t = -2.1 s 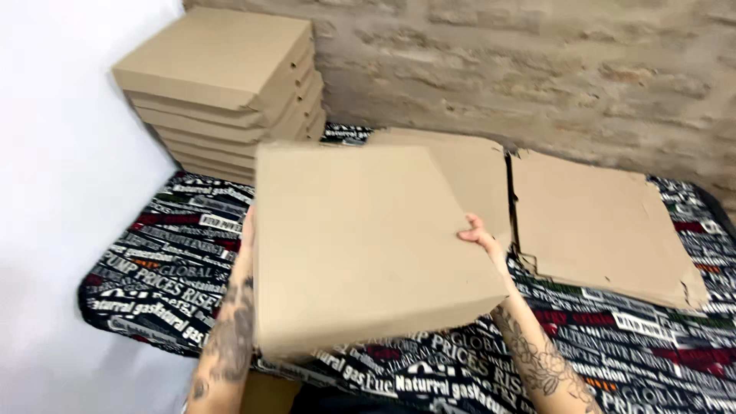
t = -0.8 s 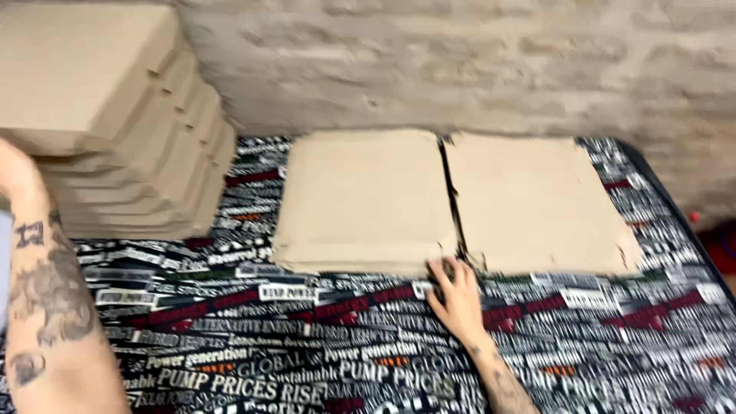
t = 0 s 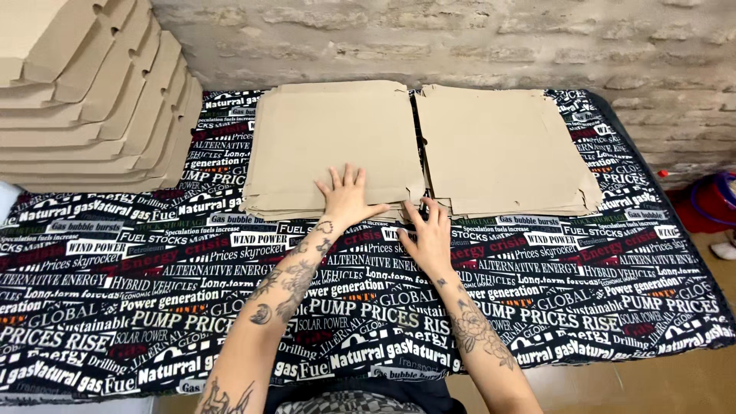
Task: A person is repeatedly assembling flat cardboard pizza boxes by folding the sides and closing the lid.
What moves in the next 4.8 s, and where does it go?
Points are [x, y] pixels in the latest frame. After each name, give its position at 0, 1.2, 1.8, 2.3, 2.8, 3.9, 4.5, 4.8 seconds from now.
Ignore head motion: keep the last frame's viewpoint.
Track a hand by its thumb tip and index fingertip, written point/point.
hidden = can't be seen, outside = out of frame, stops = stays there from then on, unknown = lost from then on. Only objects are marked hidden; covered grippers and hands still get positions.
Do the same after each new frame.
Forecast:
cardboard pizza box base: [336, 146] [359, 102] [397, 162] [394, 160] [386, 157] [373, 173] [385, 164] [393, 162]
left hand: [387, 211]/[362, 171] [292, 169]/[277, 165] [316, 223]/[330, 210] [336, 219]/[335, 216] [316, 203]/[317, 199] [301, 214]/[300, 210] [372, 248]/[373, 240] [348, 225]/[351, 222]
right hand: [400, 230]/[406, 204] [398, 239]/[412, 242] [404, 222]/[404, 218] [410, 222]/[410, 221] [422, 231]/[426, 226] [470, 214]/[452, 199] [406, 226]/[408, 222] [428, 213]/[429, 212]

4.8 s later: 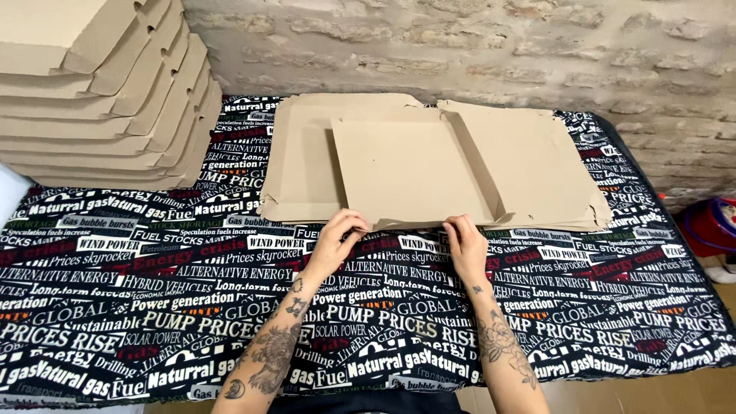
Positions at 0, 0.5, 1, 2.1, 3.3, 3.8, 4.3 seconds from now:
cardboard pizza box base: [414, 173] [415, 174] [364, 164] [408, 175] [327, 156] stops
cardboard pizza box lid with holes: [535, 164] [535, 164] [535, 164] [535, 164] [535, 164] [535, 164] [593, 71]
left hand: [366, 232]/[369, 230] [355, 225]/[352, 226] [384, 256]/[397, 240] [350, 230]/[340, 228] [452, 223]/[462, 191] [457, 212]/[479, 200] [473, 98]/[512, 73]
right hand: [444, 224]/[444, 224] [421, 234]/[421, 233] [402, 243]/[404, 240] [412, 238]/[411, 234] [469, 231]/[474, 220] [472, 221]/[476, 213] [499, 216]/[526, 200]

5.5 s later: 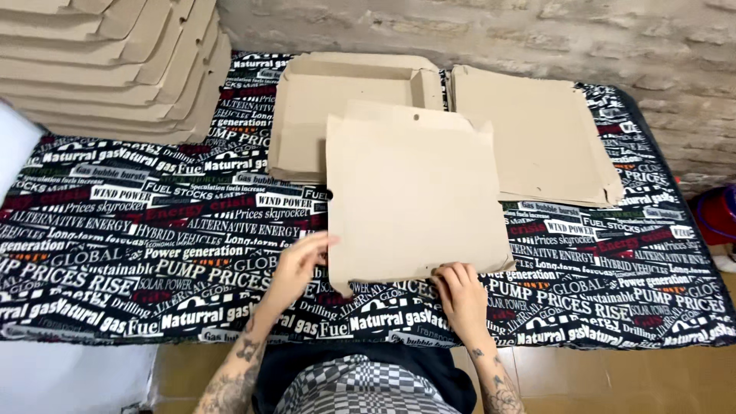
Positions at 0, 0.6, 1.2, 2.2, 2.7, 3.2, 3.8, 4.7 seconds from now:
cardboard pizza box lid with holes: [416, 195] [422, 179] [396, 189] [432, 176] [411, 188] [413, 189] [422, 184] [472, 222]
left hand: [317, 254]/[337, 240] [342, 244]/[344, 239] [369, 292]/[378, 280] [364, 242]/[360, 243] [292, 223]/[301, 211] [381, 293]/[380, 293] [371, 273]/[368, 276] [387, 278]/[393, 260]
right hand: [434, 278]/[435, 275] [421, 262]/[420, 262] [461, 269]/[458, 248] [428, 252]/[423, 253] [478, 269]/[476, 244] [454, 256]/[453, 256] [449, 262]/[447, 260] [480, 275]/[484, 275]

